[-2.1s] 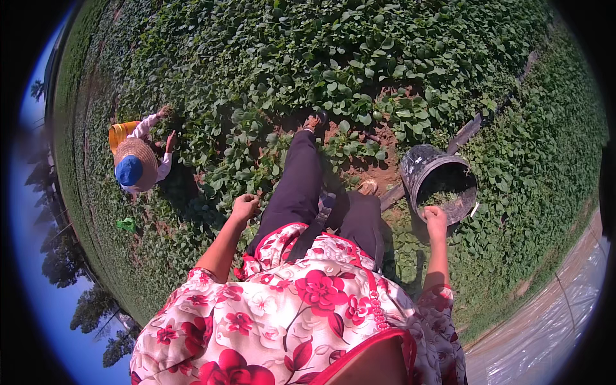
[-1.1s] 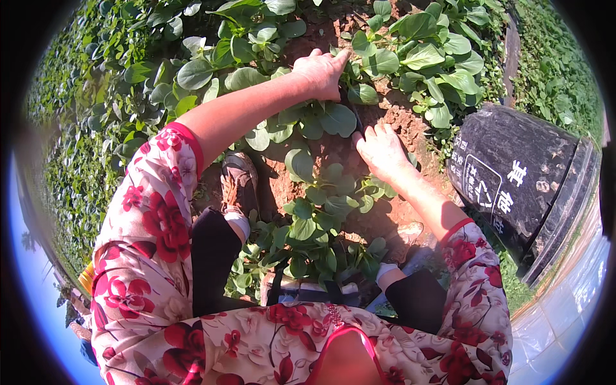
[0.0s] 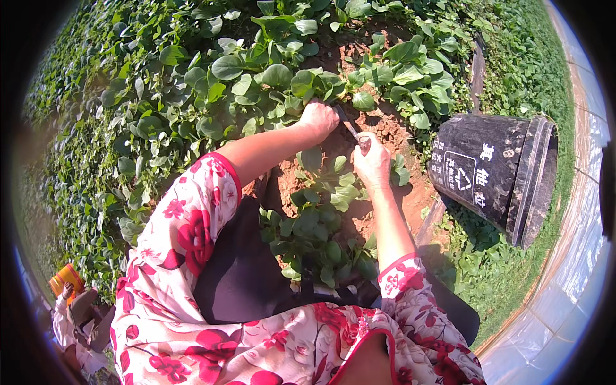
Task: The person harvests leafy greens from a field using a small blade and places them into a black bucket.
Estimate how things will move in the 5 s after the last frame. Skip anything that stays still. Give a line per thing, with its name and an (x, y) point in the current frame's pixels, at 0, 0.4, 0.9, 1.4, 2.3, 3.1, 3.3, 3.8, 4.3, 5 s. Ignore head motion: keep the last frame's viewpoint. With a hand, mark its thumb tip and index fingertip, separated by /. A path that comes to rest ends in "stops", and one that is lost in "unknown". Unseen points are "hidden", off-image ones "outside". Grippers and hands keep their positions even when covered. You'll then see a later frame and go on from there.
small harvesting knife: (351, 130) (365, 121) (340, 81) (335, 113) (325, 115) (330, 110) (331, 118) (325, 107) (324, 85) (297, 82)
left hand: (325, 123)/(325, 120) (312, 127)/(321, 115) (332, 123)/(339, 121) (303, 88)/(299, 88) (296, 89)/(291, 88) (305, 91)/(304, 89) (306, 87)/(308, 81) (271, 66)/(269, 62) (274, 70)/(271, 72) (273, 70)/(272, 70)
right hand: (358, 146)/(359, 138) (370, 143)/(376, 133) (344, 89)/(351, 84) (341, 124)/(340, 115) (329, 120)/(326, 116) (327, 120)/(333, 114) (331, 127)/(334, 114) (325, 111)/(327, 109) (331, 92)/(326, 86) (299, 87)/(301, 87)

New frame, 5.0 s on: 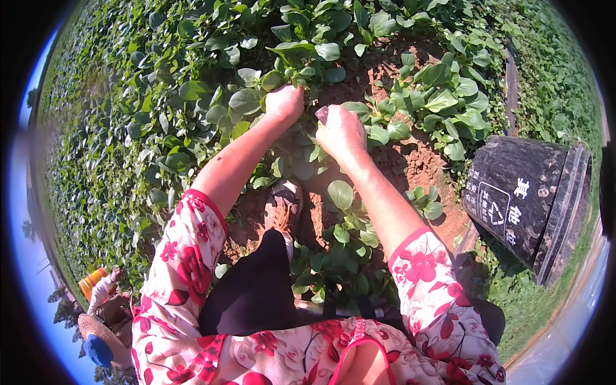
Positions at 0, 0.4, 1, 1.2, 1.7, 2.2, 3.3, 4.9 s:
small harvesting knife: (321, 115) (355, 125) (337, 113) (366, 105) (358, 124) (358, 97) (321, 81) hidden
bunch of leafy green sprigs: hidden hidden hidden (307, 80) (331, 83) hidden hidden (252, 80)
left hand: (298, 98)/(297, 98) (327, 112)/(327, 100) (293, 90)/(300, 80) (289, 86)/(295, 68) (317, 93)/(323, 79) (325, 90)/(326, 78) (295, 61)/(291, 63) (262, 88)/(259, 88)
right hand: (323, 121)/(326, 119) (353, 126)/(355, 125) (346, 129)/(343, 121) (371, 124)/(373, 116) (360, 130)/(360, 121) (363, 108)/(361, 101) (328, 87)/(325, 81) unknown

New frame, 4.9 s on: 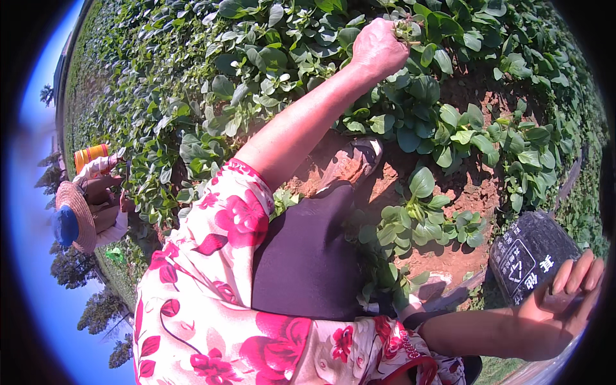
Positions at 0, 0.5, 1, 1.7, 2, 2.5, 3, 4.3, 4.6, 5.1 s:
small harvesting knife: hidden (448, 132) (453, 136) (465, 124) (463, 127) (455, 148) (445, 147) (441, 142) (439, 136) (438, 136)
bunch of leafy green sprigs: (406, 32) (402, 55) (398, 75) (427, 112) (422, 106) hidden hidden (439, 142) (433, 116) (462, 151)
left hand: (414, 44)/(407, 42) (406, 118)/(413, 113) (385, 83)/(385, 73) (412, 115)/(409, 113) (408, 110)/(404, 108) (417, 107)/(405, 91) (412, 111)/(405, 86) (426, 155)/(452, 131) (433, 134)/(438, 119) (447, 180)/(468, 144)

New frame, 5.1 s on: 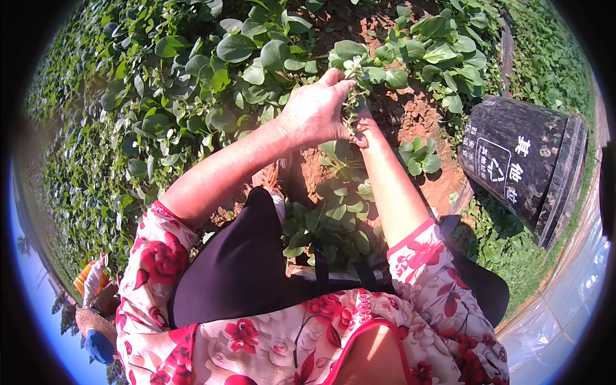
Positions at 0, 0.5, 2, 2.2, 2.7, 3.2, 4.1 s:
small harvesting knife: (331, 93) (329, 94) (357, 122) (359, 124) (374, 107) (351, 73) (335, 83)
bunch of leafy green sprigs: (353, 94) (298, 64) (303, 57) (449, 5) (563, 226) hidden hidden
left hand: (352, 130)/(354, 83) (302, 76)/(298, 62) (299, 69)/(297, 54) (451, 20)/outside (576, 214)/(580, 197) (292, 38)/(288, 33) (297, 52)/(288, 51)
right hand: (324, 103)/(329, 93) (325, 103)/(328, 97) (354, 126)/(355, 116) (358, 135)/(361, 125) (381, 127)/(378, 124) (360, 93)/(360, 90) (342, 86)/(336, 83)

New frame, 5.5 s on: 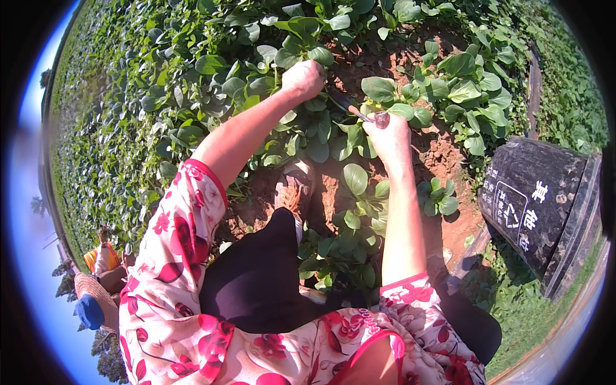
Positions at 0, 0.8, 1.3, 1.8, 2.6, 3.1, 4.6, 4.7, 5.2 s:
small harvesting knife: (358, 113) (348, 107) (339, 138) (351, 107) (335, 116) (334, 142) (326, 136) (323, 135) (330, 134)
left hand: (324, 77)/(321, 77) (329, 69)/(325, 68) (246, 100)/(252, 93) (298, 117)/(300, 105) (306, 115)/(307, 110) (293, 144)/(292, 144) (330, 128)/(317, 118) (334, 125)/(319, 119) (304, 115)/(303, 120)
right hand: (368, 122)/(367, 119) (350, 113)/(355, 116) (359, 158)/(360, 149) (360, 117)/(364, 116) (341, 121)/(348, 119) (349, 152)/(351, 149) (337, 159)/(339, 156) (337, 155)/(337, 152) (354, 157)/(345, 148)

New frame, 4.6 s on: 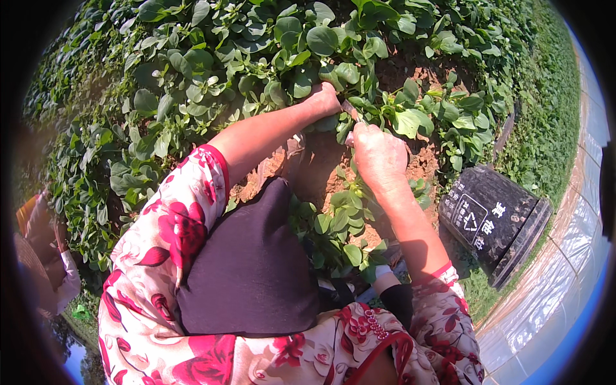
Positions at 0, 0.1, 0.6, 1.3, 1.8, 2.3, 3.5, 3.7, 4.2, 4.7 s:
small harvesting knife: (353, 115) (346, 112) (357, 115) (351, 146) (343, 149) (327, 140) (342, 121) (343, 126) (361, 89) (353, 99)
left hand: (341, 106)/(326, 92) (343, 104)/(324, 93) (317, 85)/(313, 89) (292, 124)/(291, 105) (297, 115)/(289, 103) (296, 106)/(288, 92) (302, 87)/(300, 87) (301, 82)/(295, 77) (291, 77)/(290, 77) (293, 81)/(288, 83)
right hand: (358, 139)/(360, 138) (355, 136)/(356, 133) (374, 143)/(366, 132) (361, 165)/(362, 156) (349, 165)/(351, 154) (328, 146)/(330, 139) (349, 135)/(348, 127) (347, 140)/(348, 129) (359, 93)/(360, 85) (354, 103)/(352, 95)

